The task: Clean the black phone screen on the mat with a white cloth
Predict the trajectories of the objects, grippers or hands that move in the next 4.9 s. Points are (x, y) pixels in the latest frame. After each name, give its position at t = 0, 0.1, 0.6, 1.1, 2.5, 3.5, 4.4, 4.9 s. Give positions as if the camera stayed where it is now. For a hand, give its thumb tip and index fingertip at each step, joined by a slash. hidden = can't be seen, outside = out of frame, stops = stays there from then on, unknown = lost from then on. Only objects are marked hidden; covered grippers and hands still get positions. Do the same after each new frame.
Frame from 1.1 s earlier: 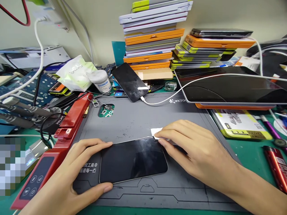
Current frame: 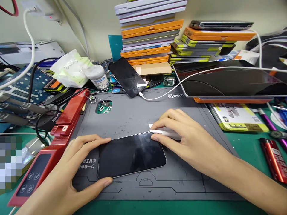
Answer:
white cleaning cloth: (155, 129) (155, 129) (155, 128) (157, 143) (142, 144) (141, 165) (131, 175) (128, 168)
left hand: (105, 168)/(105, 141) (105, 167)/(105, 141) (106, 168)/(105, 141) (105, 169)/(105, 141) (117, 175)/(98, 135) (115, 174)/(100, 136) (115, 172)/(101, 136) (97, 172)/(100, 135)
right hand: (155, 132)/(153, 131) (155, 134)/(153, 132) (164, 128)/(156, 129) (165, 153)/(157, 151) (152, 140)/(134, 138) (151, 168)/(131, 152) (133, 199)/(125, 163) unknown

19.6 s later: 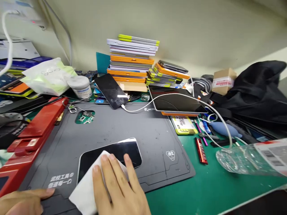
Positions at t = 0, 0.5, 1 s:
white cleaning cloth: (90, 186) (128, 166) (145, 174)
right hand: (98, 185)/(101, 164) (128, 174)/(132, 152) (159, 177)/(143, 163)

